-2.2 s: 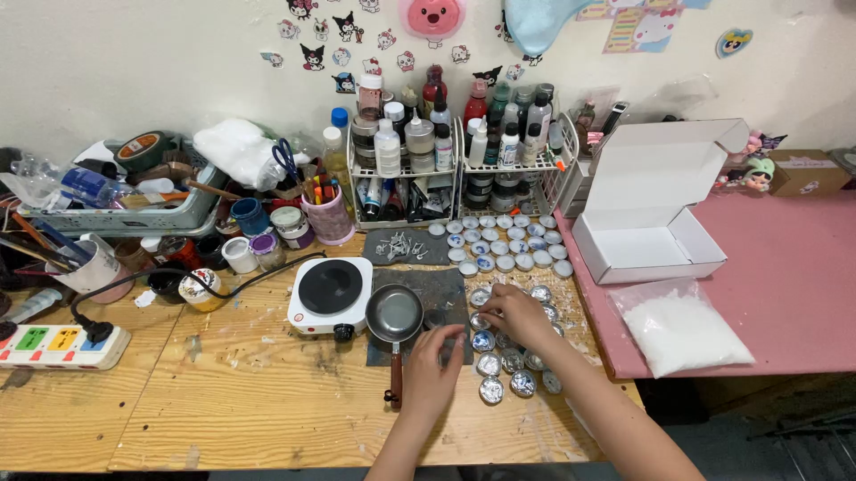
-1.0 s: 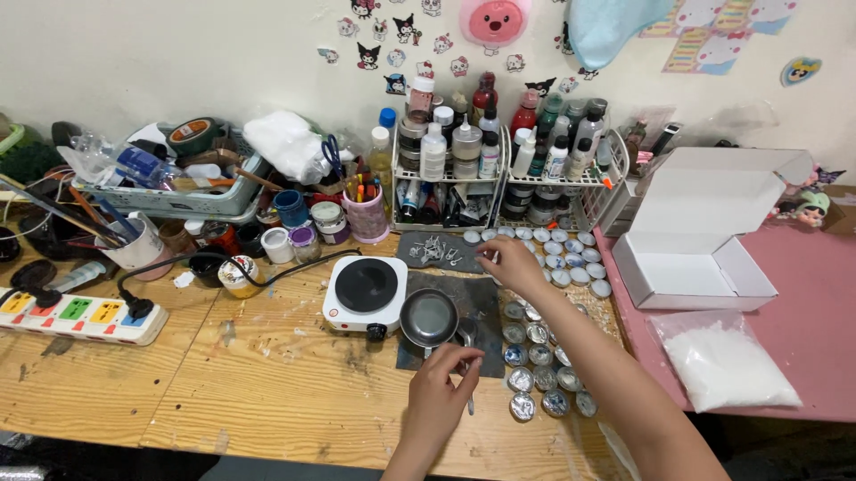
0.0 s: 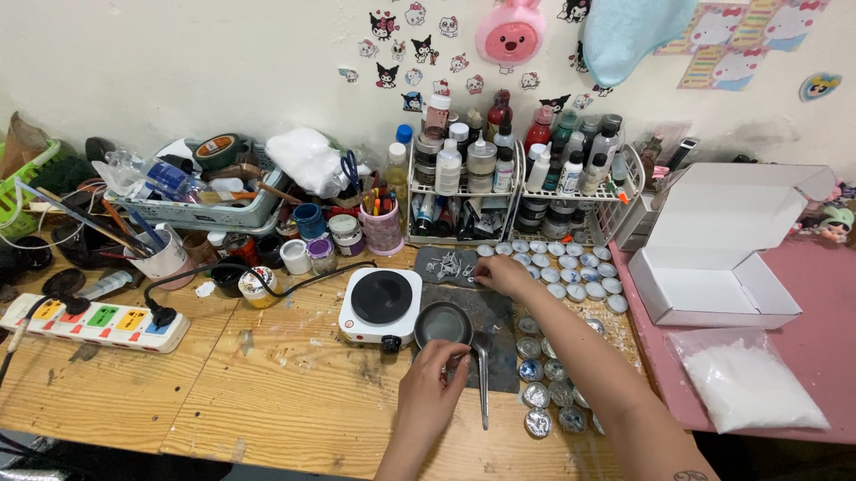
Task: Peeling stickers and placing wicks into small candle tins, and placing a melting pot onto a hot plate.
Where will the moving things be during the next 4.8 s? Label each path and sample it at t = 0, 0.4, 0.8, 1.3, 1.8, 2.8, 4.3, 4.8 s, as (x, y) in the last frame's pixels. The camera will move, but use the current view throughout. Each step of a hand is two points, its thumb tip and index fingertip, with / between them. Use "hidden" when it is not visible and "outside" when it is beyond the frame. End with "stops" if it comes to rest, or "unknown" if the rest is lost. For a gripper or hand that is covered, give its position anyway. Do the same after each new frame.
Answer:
short white wick with metal base: hidden hidden hidden hidden hidden (562, 368) (538, 374) (544, 379)
left hand: (467, 360)/(466, 350) (443, 368)/(444, 353) (417, 402)/(423, 387) (450, 350)/(450, 340) (460, 270)/(456, 260) (561, 376)/(559, 369) (527, 382)/(523, 378) (527, 375)/(522, 364)
right hand: (478, 280)/(478, 275) (465, 273)/(467, 266) (439, 275)/(429, 267) (441, 269)/(440, 256) (480, 268)/(473, 246) (578, 385)/(577, 373) (549, 376)/(550, 369) (539, 332)/(541, 325)

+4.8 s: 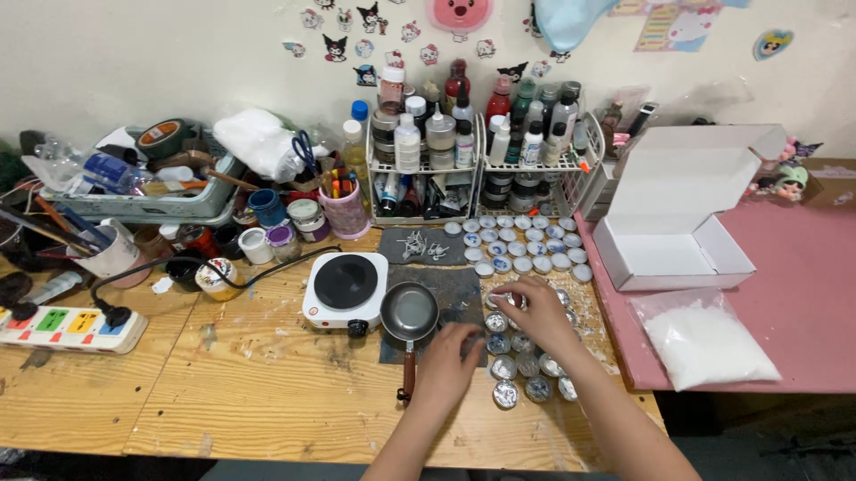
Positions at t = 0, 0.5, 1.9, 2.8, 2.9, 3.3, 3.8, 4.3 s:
short white wick with metal base: hidden hidden (460, 276) (510, 419) (513, 429) (516, 418) (507, 369) (502, 368)
left hand: (481, 343)/(477, 333) (425, 230)/(425, 231) (457, 278)/(450, 274) (512, 421)/(514, 407) (506, 430)/(511, 423) (509, 417)/(516, 412) (503, 380)/(503, 363) (495, 374)/(494, 363)
right hand: (494, 302)/(496, 295) (446, 252)/(440, 237) (470, 287)/(463, 276) (522, 438)/(514, 426) (522, 443)/(516, 426) (523, 428)/(522, 413) (520, 374)/(517, 361) (508, 373)/(508, 362)

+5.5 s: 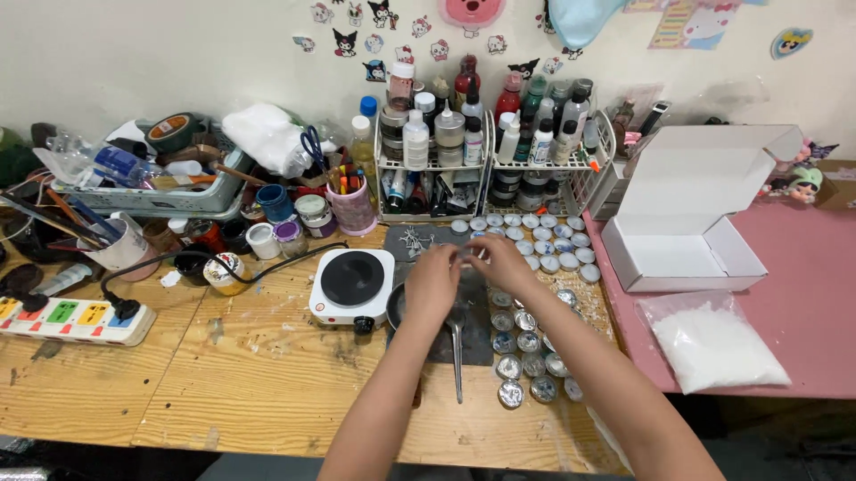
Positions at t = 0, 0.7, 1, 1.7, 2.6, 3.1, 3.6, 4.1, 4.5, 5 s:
short white wick with metal base: hidden hidden hidden (497, 251) (511, 381) (506, 387) stops
left hand: (459, 263)/(455, 256) (423, 245)/(421, 243) (423, 256)/(421, 244) (500, 257)/(497, 250) (518, 390)/(517, 361) (498, 395)/(497, 381) (499, 396)/(498, 381) (502, 392)/(502, 376) (443, 236)/(444, 236) (435, 230)/(437, 230)
right hand: (467, 259)/(466, 247) (445, 249)/(447, 244) (451, 236)/(451, 232) (507, 256)/(507, 249) (544, 387)/(545, 374) (525, 402)/(524, 389) (524, 403)/(521, 388) (533, 392)/(535, 381) (540, 361)/(542, 346) (465, 272)/(454, 251)

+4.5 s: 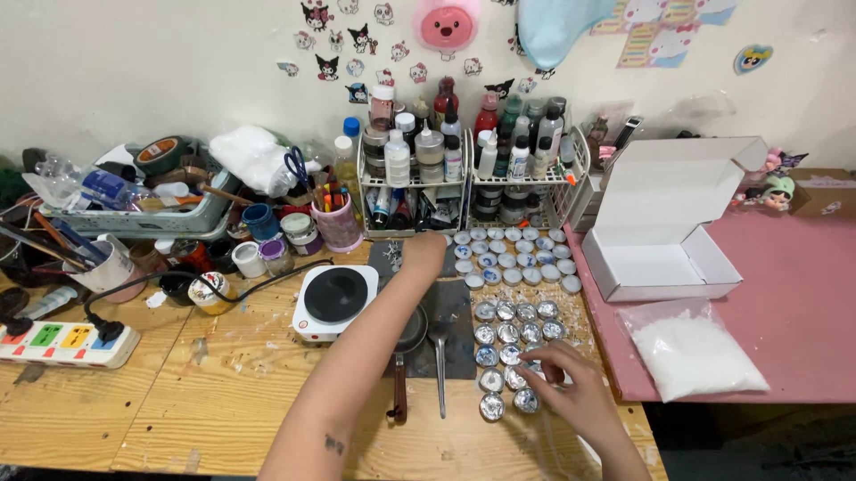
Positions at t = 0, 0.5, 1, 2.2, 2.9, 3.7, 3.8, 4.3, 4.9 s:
short white wick with metal base: hidden hidden hidden hidden hidden (496, 303) (505, 313) (522, 305) (509, 297)
left hand: (432, 250)/(432, 250) (425, 244)/(427, 244) (419, 251)/(423, 241) (413, 245)/(412, 243) (413, 247)/(416, 241) (495, 315)/(494, 304) (503, 325)/(504, 313) (517, 316)/(520, 306) (509, 304)/(509, 297)
right hand: (523, 375)/(525, 359) (453, 285)/(442, 265) (452, 284)/(439, 276) (455, 283)/(448, 280) (456, 286)/(449, 282) (511, 304)/(503, 299) (516, 317)/(511, 314) (535, 314)/(531, 306) (514, 299)/(520, 296)

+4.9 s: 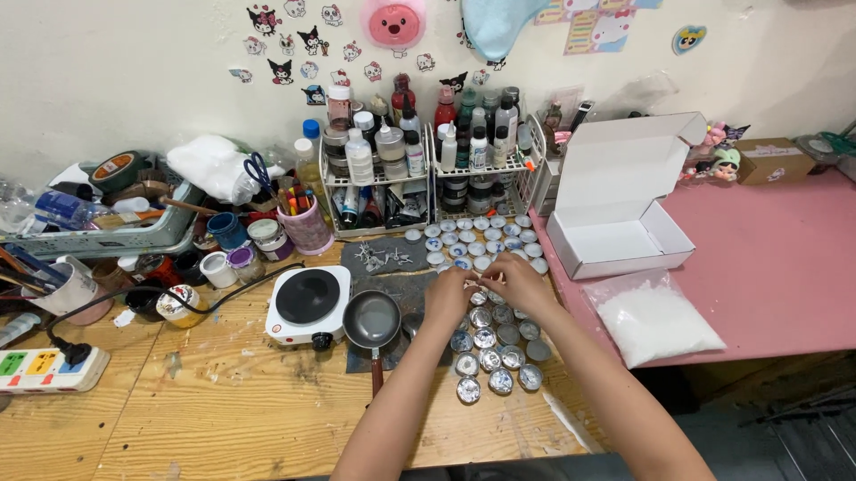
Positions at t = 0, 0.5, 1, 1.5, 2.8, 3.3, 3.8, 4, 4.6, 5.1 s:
left hand: (477, 289)/(476, 282) (466, 284)/(471, 282) (472, 289)/(473, 285) (474, 292)/(474, 288) (356, 230)/(357, 231) (365, 239)/(365, 241) (363, 237)/(365, 236) (369, 250)/(371, 240) (418, 296)/(422, 282) (430, 280)/(428, 280)
right hand: (481, 283)/(487, 280) (480, 291)/(484, 285) (479, 290)/(484, 284) (480, 291)/(486, 285) (394, 251)/(385, 243) (380, 252)/(375, 244) (385, 245)/(384, 239) (394, 242)/(393, 236) (441, 292)/(433, 289) (451, 296)/(447, 284)

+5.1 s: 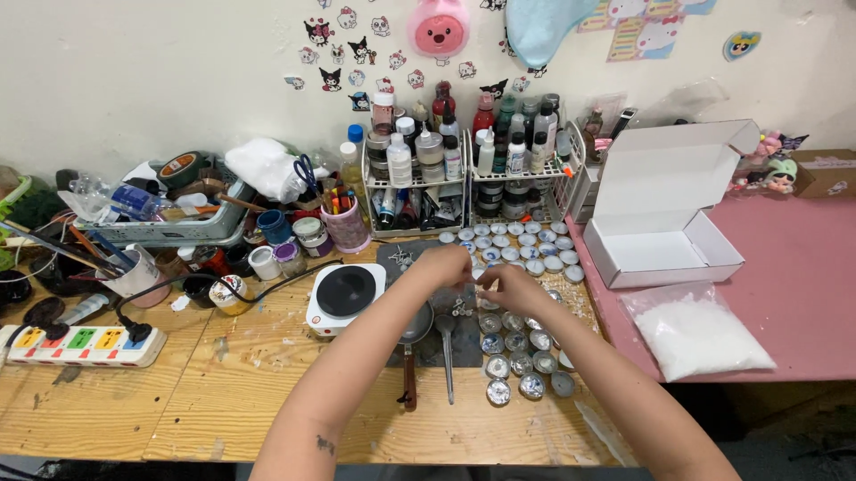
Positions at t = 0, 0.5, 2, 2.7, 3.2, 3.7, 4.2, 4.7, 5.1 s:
short white wick with metal base: (475, 281) (531, 311) (512, 317) (509, 320) (510, 321) (510, 321) (510, 321) hidden hidden
short white wick with metal base: hidden hidden (458, 304) (458, 304) (458, 304) (484, 300) (515, 294) (529, 303) (527, 305)
left hand: (462, 282)/(460, 281) (532, 319)/(526, 314) (506, 329)/(503, 318) (483, 323)/(482, 317) (452, 307)/(453, 302) (452, 299)/(454, 301) (512, 299)/(514, 287) (527, 309)/(527, 300) (526, 319)/(529, 302)
right hand: (483, 298)/(479, 287) (527, 322)/(520, 312) (523, 322)/(521, 314) (512, 323)/(512, 315) (514, 317)/(516, 310) (536, 307)/(538, 302) (523, 308)/(525, 296) (527, 314)/(528, 306) (531, 309)/(532, 303)

